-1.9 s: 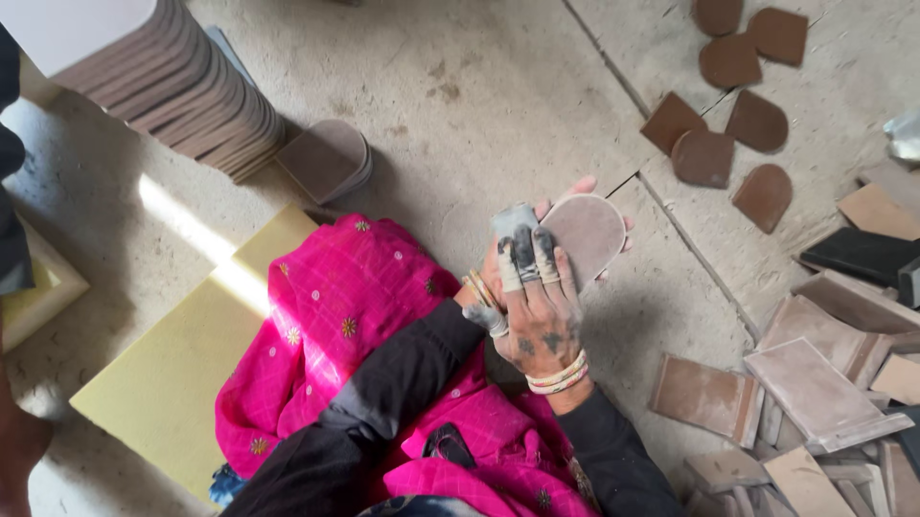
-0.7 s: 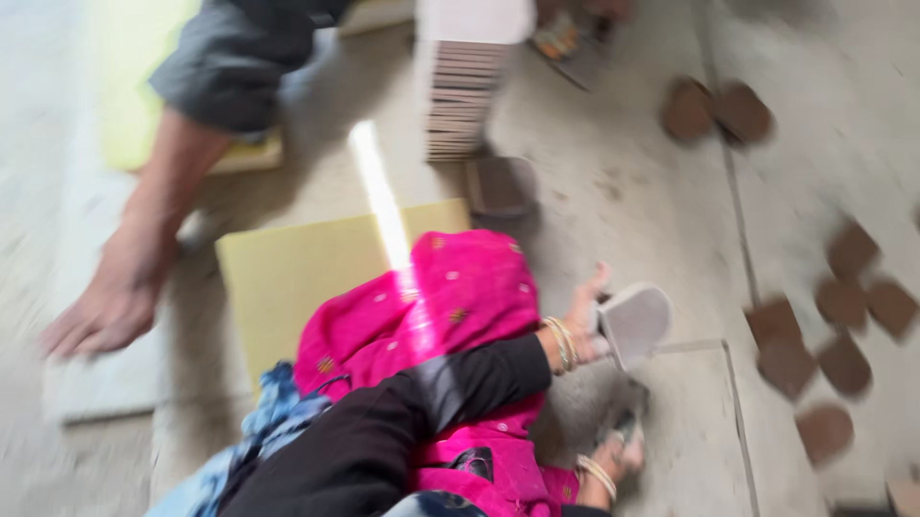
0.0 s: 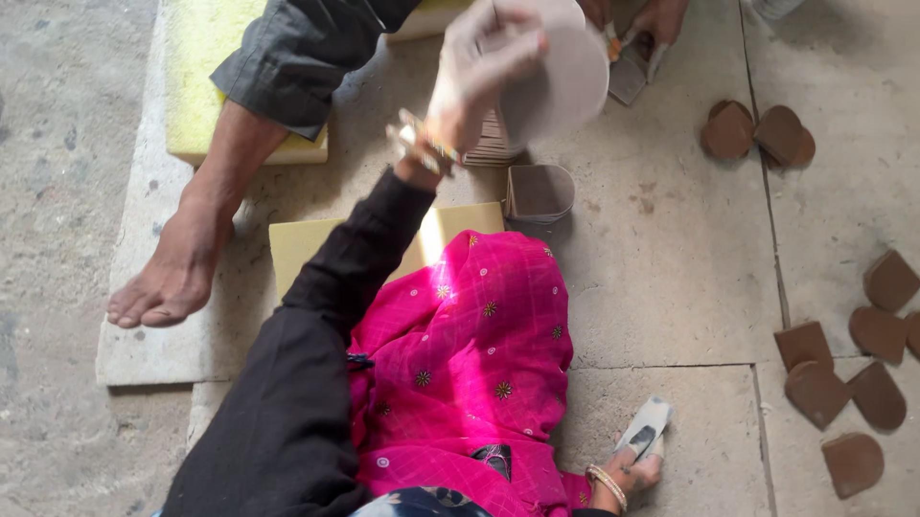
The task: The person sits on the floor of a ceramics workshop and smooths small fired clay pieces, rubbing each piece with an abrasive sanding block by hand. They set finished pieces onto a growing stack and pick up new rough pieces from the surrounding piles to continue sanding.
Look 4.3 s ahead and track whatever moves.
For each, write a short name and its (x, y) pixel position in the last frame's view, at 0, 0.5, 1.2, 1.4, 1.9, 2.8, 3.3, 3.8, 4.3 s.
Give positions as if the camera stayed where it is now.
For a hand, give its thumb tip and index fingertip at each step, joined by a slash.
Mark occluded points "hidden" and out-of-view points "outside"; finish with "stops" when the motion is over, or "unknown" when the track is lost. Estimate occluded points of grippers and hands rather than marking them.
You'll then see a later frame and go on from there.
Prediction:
grey abrasive sanding block: (645, 428) (639, 432) (631, 430) (631, 430) (631, 428) (619, 439) (625, 429) (632, 418) (604, 410)
pale sanded arch-shaped clay tile: (551, 66) (523, 27) stops
brown arch-shaped clay tile: (815, 392) (815, 392) (815, 392) (815, 392) (815, 392) (815, 392) (815, 395) (741, 425) (668, 391)
left hand: (543, 45)/(539, 33) (543, 185)/(537, 163) (522, 226)/(552, 159) (521, 223)/(554, 160) (518, 206)/(564, 157) (612, 441)/(617, 426) (794, 410)/(851, 391) (727, 435)/(750, 459) (600, 371)/(618, 358)
right hand: (637, 435)/(647, 426) (636, 441)/(648, 430) (630, 440)/(641, 433) (630, 441)/(640, 435) (631, 436)/(641, 430) (598, 421)/(629, 423) (620, 415)/(609, 411) (639, 417)/(651, 418) (612, 425)/(627, 409)

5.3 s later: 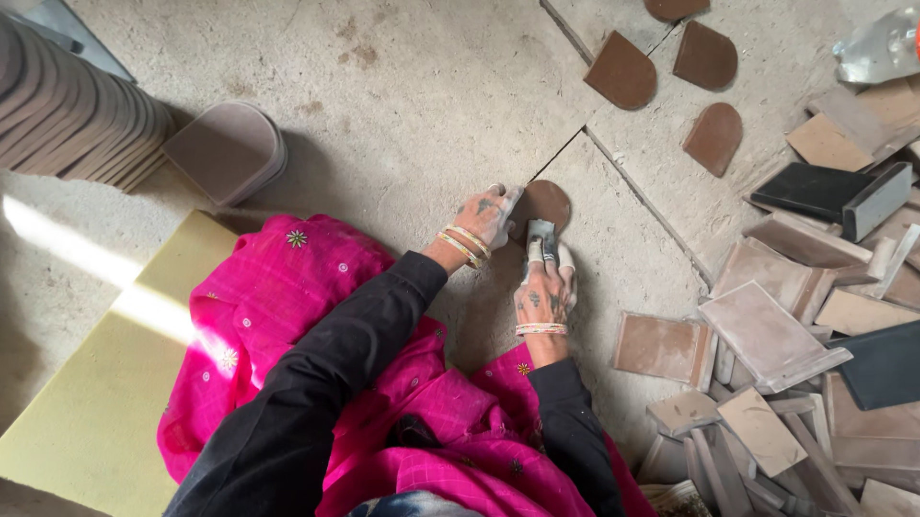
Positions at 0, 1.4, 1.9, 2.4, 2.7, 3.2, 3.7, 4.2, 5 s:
grey abrasive sanding block: (540, 240) (548, 214) (551, 191) (524, 218) (531, 220) (546, 242) (558, 215) (522, 235) (506, 227)
brown arch-shaped clay tile: (539, 211) (546, 206) (541, 199) (537, 226) (534, 228) (535, 229) (533, 229) (536, 227) (523, 224)
left hand: (513, 225)/(522, 185) (520, 217)/(539, 167) (520, 217)/(534, 171) (491, 237)/(495, 226) (500, 245)/(499, 220) (496, 255)/(504, 231) (493, 252)/(501, 231) (497, 242)/(498, 214) (481, 241)/(477, 225)
right hand: (531, 282)/(535, 247) (541, 240)/(542, 207) (538, 233)/(540, 201) (525, 262)/(526, 226) (528, 264)/(527, 229) (531, 281)/(541, 248) (529, 276)/(541, 249) (524, 266)/(523, 239) (513, 268)/(509, 237)

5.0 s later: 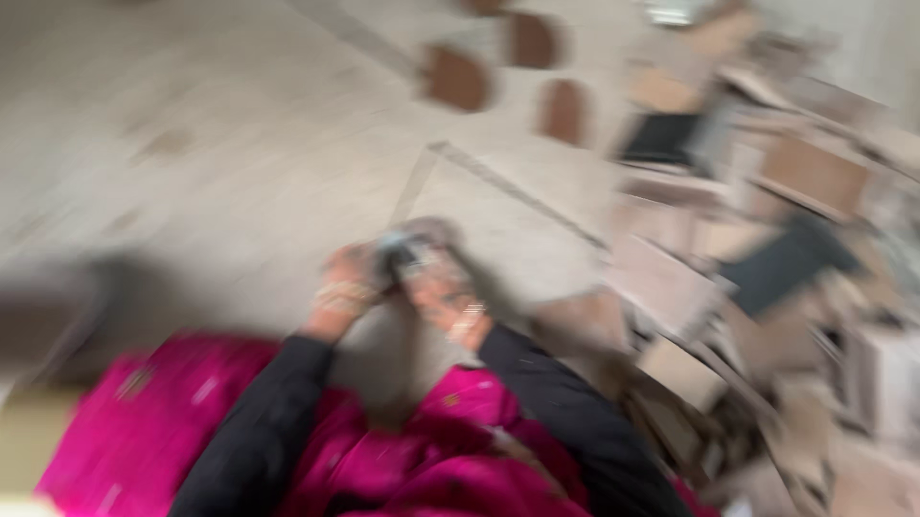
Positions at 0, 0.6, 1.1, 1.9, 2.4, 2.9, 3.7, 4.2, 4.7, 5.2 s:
grey abrasive sanding block: (404, 253) (435, 238) (433, 249) (439, 213) (442, 255) (444, 221) (426, 257) (418, 246) (440, 213) (422, 221)
left hand: (387, 272)/(377, 257) (398, 275)/(378, 258) (396, 269)/(393, 256) (404, 273)/(388, 259) (403, 270)/(398, 253) (408, 265)/(394, 253) (401, 266)/(401, 210) (402, 250)/(394, 224) (397, 256)/(394, 251) (397, 260)/(387, 239)
right hand: (424, 289)/(410, 262) (429, 280)/(423, 254) (436, 284)/(436, 254) (440, 277)/(432, 254) (445, 271)/(444, 252) (443, 261)/(435, 237) (424, 308)/(419, 293) (432, 282)/(418, 251) (448, 269)/(444, 246) (413, 268)/(411, 237)

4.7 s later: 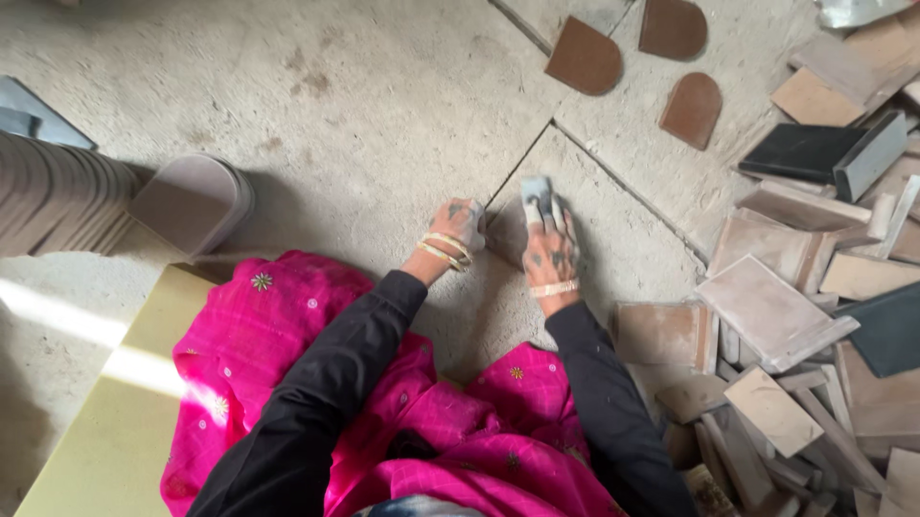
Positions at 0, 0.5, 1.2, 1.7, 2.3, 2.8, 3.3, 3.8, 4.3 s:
grey abrasive sanding block: (536, 197) (519, 200) (540, 198) (501, 224) (531, 227) (517, 212) (503, 209) (531, 213) (531, 230)
brown arch-shaped clay tile: (515, 230) (495, 228) (506, 225) (521, 217) stops
left hand: (484, 232)/(483, 226) (483, 235)/(478, 213) (477, 235)/(479, 229) (476, 221)/(479, 215) (484, 247)/(485, 235) (479, 239)/(482, 228) (477, 238)/(478, 227) (493, 239)/(497, 203) (500, 247)/(494, 211)
right hand: (532, 254)/(533, 231) (500, 245)/(505, 213) (523, 242)/(526, 205) (510, 253)/(502, 223) (521, 271)/(528, 235) (511, 266)/(508, 225) (516, 248)/(511, 221) (525, 263)/(523, 232) (531, 267)/(532, 236)

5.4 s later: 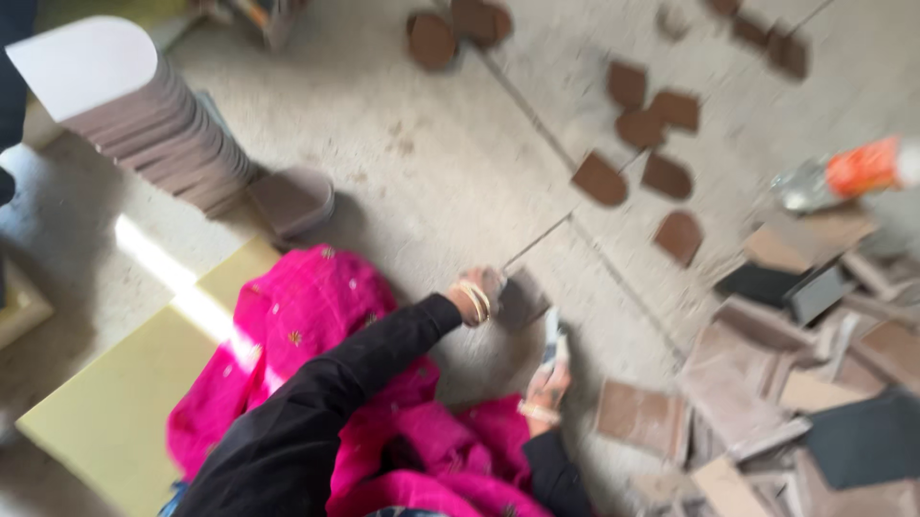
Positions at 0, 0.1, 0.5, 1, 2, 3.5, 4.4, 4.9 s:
grey abrasive sanding block: (552, 335) (552, 338) (527, 294) (531, 291) (544, 305) (521, 290) (531, 278) (527, 299)
left hand: (493, 303)/(497, 281) (485, 308)/(476, 290) (489, 321)/(488, 307) (491, 318)/(488, 302) (497, 322)/(489, 314) (490, 329)/(491, 319) (502, 311)/(504, 292) (499, 325)/(492, 310)
right hand: (547, 363)/(559, 338) (540, 369)/(547, 354) (519, 334)/(521, 303) (527, 323)/(531, 295) (525, 346)/(535, 318) (522, 328)/(519, 295) (529, 315)/(533, 286) (526, 339)/(533, 314)

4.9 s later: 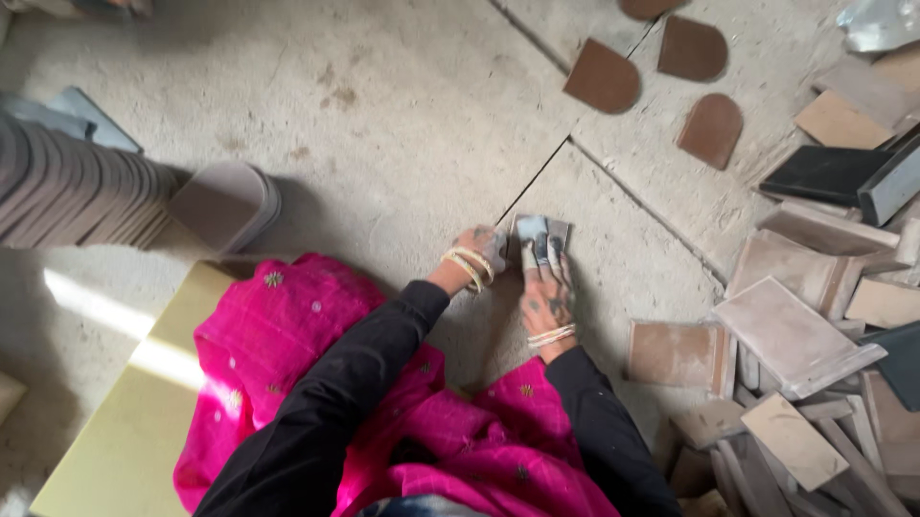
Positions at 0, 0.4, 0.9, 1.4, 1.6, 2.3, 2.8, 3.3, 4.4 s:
grey abrasive sanding block: (533, 236) (554, 238) (553, 224) (532, 244) (541, 215) (538, 216) (547, 203) (532, 217) (540, 242)
brown arch-shaped clay tile: (540, 241) (536, 244) (534, 244) (547, 233) (547, 226) (547, 235) (538, 222) (542, 228) (535, 252)
left hand: (508, 267)/(498, 251) (507, 272)/(495, 261) (511, 270)/(513, 251) (509, 210)/(512, 190) (517, 206)/(528, 184) (520, 201)/(518, 190) (519, 226)/(514, 174) (520, 212)/(516, 165) (499, 239)/(499, 190)
right hand: (540, 280)/(543, 251) (541, 296)/(546, 268) (546, 269)/(547, 256) (534, 273)/(531, 246) (536, 259)/(534, 232) (538, 260)/(536, 235) (542, 244)/(540, 222) (542, 246)/(539, 224) (540, 287)/(537, 251)

